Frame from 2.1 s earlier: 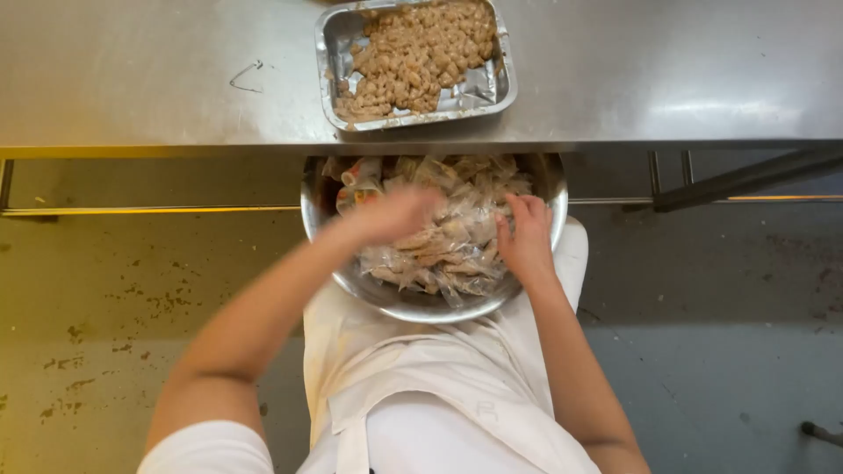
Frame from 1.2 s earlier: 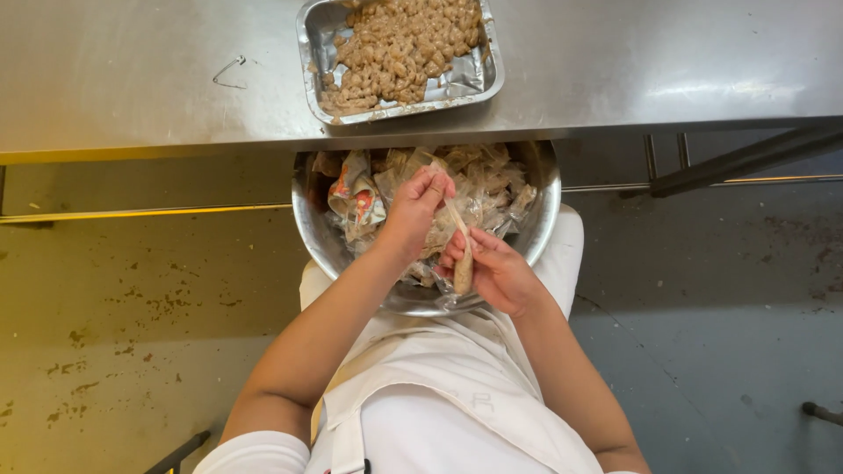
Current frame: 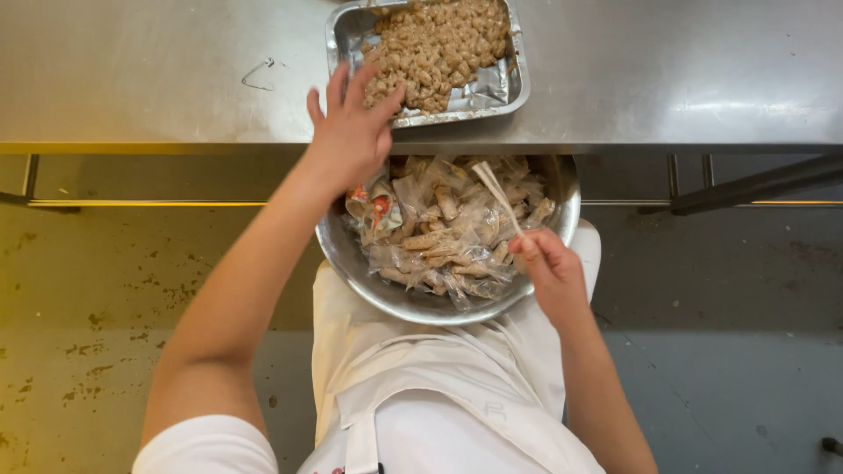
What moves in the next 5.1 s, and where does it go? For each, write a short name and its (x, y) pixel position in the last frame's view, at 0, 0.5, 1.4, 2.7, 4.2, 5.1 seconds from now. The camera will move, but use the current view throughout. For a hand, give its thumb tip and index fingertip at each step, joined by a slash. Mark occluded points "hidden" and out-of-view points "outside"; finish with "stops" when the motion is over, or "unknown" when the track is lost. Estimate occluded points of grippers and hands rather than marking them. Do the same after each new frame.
white cloth with colorful print: (374, 208) (374, 208) (374, 208) (363, 193) (368, 220) (368, 220)
small clear bag of beige filling: (514, 229) (454, 233) (441, 257) (441, 269) hidden hidden
small clear bag of beige filling: hidden hidden hidden hidden (510, 205) (452, 269)
left hand: (383, 130)/(404, 88) (449, 247)/(457, 254) (436, 257)/(433, 251) (383, 239)/(386, 233) (509, 210)/(514, 189) (442, 179)/(446, 202)
right hand: (524, 243)/(511, 248) (469, 211)/(464, 213) (443, 256)/(445, 245) (443, 252)/(431, 255) (514, 186)/(509, 186) (459, 251)/(457, 264)

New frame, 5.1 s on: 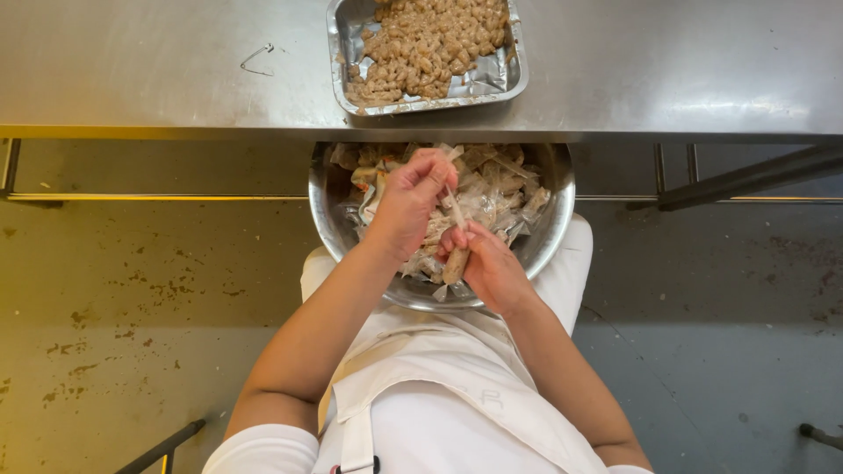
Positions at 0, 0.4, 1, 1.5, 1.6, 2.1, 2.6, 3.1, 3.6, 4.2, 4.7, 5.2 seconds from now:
white cloth with colorful print: (369, 200) (369, 200) (369, 200) (369, 200) (369, 200) (369, 200) (369, 200) (369, 200) (369, 200) (427, 201) (406, 223) (378, 216)
small clear bag of beige filling: (457, 250) (464, 232) (480, 213) (477, 221) (473, 224) (453, 231) (440, 250) (439, 252) (434, 255) (457, 242) (441, 230) hidden
left hand: (448, 161)/(452, 184) (343, 114)/(343, 103) (391, 173)/(399, 176) (463, 212)/(464, 219) (388, 131)/(395, 136) (447, 220)/(439, 179) (437, 224)/(442, 235) (436, 252)/(434, 248) (432, 252)/(433, 249) (450, 234)/(451, 208) (398, 211)/(395, 185) (441, 69)/outside
right hand: (463, 234)/(461, 246) (477, 242)/(470, 253) (488, 202)/(477, 207) (486, 197)/(477, 201) (488, 202)/(476, 212) (451, 223)/(450, 232) (441, 247)/(446, 241) (444, 245)/(442, 235) (440, 253)/(437, 241) (462, 227)/(455, 228) (452, 231)/(443, 239) (525, 172)/(516, 171)

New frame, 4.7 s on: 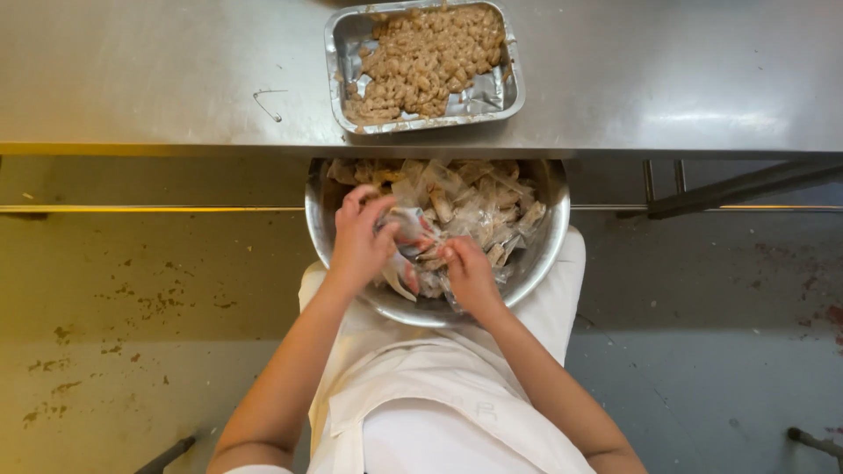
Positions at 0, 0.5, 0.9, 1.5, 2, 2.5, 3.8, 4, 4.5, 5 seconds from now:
white cloth with colorful print: (406, 244) (378, 239) stops
small clear bag of beige filling: hidden hidden (496, 221) (473, 265) (476, 262) (504, 223) (452, 224) (456, 226) (445, 236) (445, 255)
left hand: (396, 228)/(392, 203) (440, 91)/(446, 18) (499, 191)/(502, 194) (450, 222)/(464, 205) (454, 259)/(454, 249) (349, 175)/(355, 133) (375, 191)/(388, 181) (434, 220)/(447, 221) (289, 99)/(293, 90) (439, 252)/(440, 248)
right hand: (450, 247)/(441, 255) (520, 186)/(512, 185) (512, 201)/(500, 195) (473, 249)/(464, 261) (488, 264)/(483, 276) (518, 229)/(513, 237) (469, 210)/(465, 216) (462, 217)/(461, 219) (460, 227)/(459, 227) (447, 250)/(447, 248)

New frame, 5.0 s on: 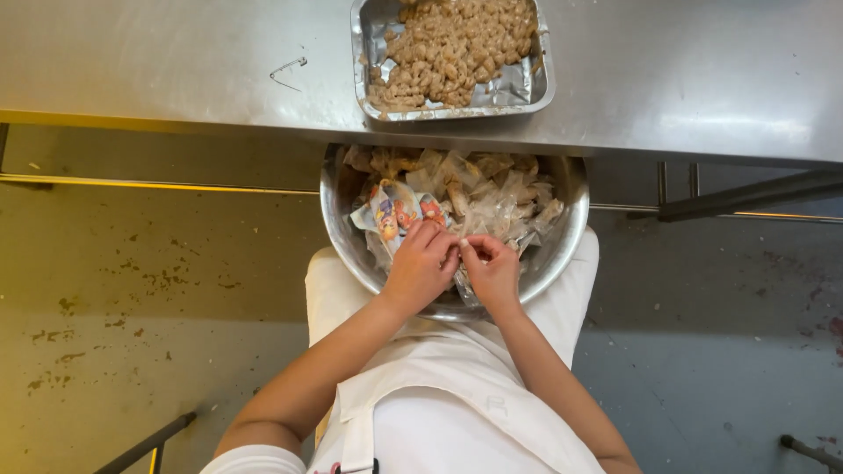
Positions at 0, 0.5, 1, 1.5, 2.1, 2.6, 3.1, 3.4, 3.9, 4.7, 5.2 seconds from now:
white cloth with colorful print: (394, 215) (394, 215) (424, 234) (431, 243) (428, 258) (386, 206) stops
small clear bag of beige filling: (461, 250) (448, 261) (458, 261) (448, 262) (442, 258) hidden hidden hidden hidden hidden hidden
small clear bag of beige filling: hidden hidden hidden hidden hidden hidden (511, 202) (491, 256) (473, 262) (479, 230) (440, 252)
left hand: (455, 247)/(457, 243) (444, 260)/(445, 254) (424, 217)/(420, 205) (413, 220)/(419, 218) (436, 233)/(440, 234) (426, 216)/(439, 202) (503, 197)/(505, 210) (473, 167)/(481, 192) (460, 251)/(461, 242) (380, 189)/(393, 146) (437, 223)/(441, 232)
right hand: (463, 245)/(462, 243) (451, 263)/(453, 254) (462, 239)/(453, 242) (449, 256)/(444, 255) (442, 259)/(439, 261) (473, 178)/(487, 172) (525, 183)/(504, 173) (489, 231)/(478, 240) (468, 244)/(461, 253) (482, 234)/(485, 240) (451, 229)/(449, 226)

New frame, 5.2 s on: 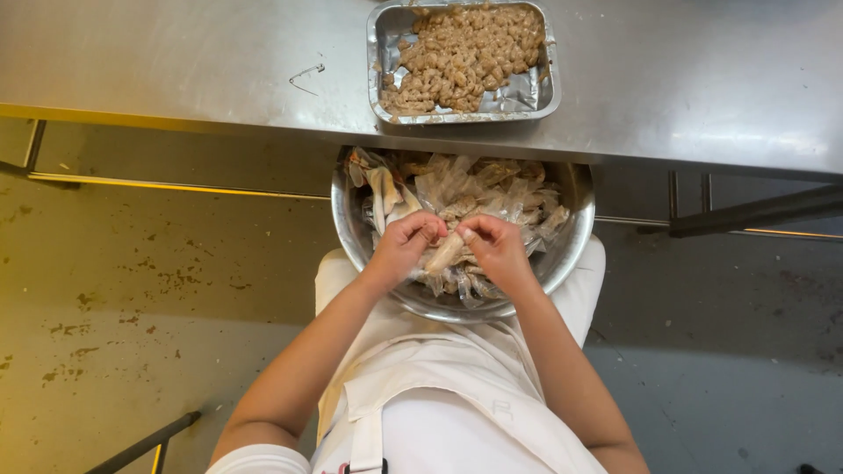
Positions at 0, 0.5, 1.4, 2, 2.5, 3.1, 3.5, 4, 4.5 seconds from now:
white cloth with colorful print: (387, 196) (387, 196) (401, 198) (423, 219) (424, 202) (448, 214) (463, 214) stops
small clear bag of beige filling: (447, 250) (457, 259) (459, 268) (457, 247) (441, 236) (438, 259) hidden hidden hidden
small clear bag of beige filling: hidden hidden hidden hidden hidden hidden (516, 212) (481, 261) (474, 274)
left hand: (445, 225)/(448, 234) (453, 265)/(449, 264) (414, 238)/(410, 230) (456, 258)/(447, 226) (409, 199)/(396, 166) (437, 154)/(446, 115) (504, 250)/(497, 211) (450, 180)/(460, 201) (466, 261)/(468, 252)
right hand: (459, 233)/(457, 230) (458, 258)/(455, 246) (464, 254)/(452, 251) (466, 243)/(460, 249) (451, 223)/(440, 226) (498, 210)/(495, 200) (534, 197)/(524, 197) (486, 253)/(476, 261) (476, 258)/(471, 270)

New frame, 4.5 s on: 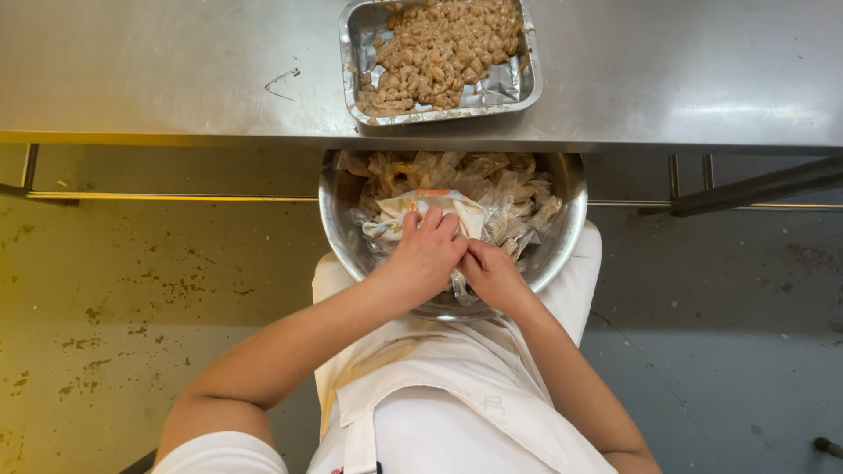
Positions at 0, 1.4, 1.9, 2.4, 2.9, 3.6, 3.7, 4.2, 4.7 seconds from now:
white cloth with colorful print: (424, 211) (424, 211) (424, 211) (424, 211) (434, 238) (388, 219) stops
small clear bag of beige filling: (461, 270) (445, 243) (455, 263) (476, 260) (491, 255) (447, 221) hidden hidden hidden
small clear bag of beige filling: hidden hidden hidden hidden hidden hidden hidden (499, 201) (473, 268)
left hand: (453, 257)/(454, 248) (449, 216)/(454, 212) (447, 260)/(444, 256) (469, 255)/(473, 253) (478, 248)/(482, 222) (463, 251)/(448, 200) (443, 264)/(453, 243) (496, 238)/(492, 209) (438, 172)/(442, 180)
right hand: (463, 254)/(459, 266) (447, 236)/(450, 226) (461, 258)/(463, 247) (484, 257)/(475, 253) (500, 247)/(495, 248) (476, 208)/(467, 195) (497, 216)/(508, 213) (510, 209)/(503, 207) (481, 265)/(471, 270)

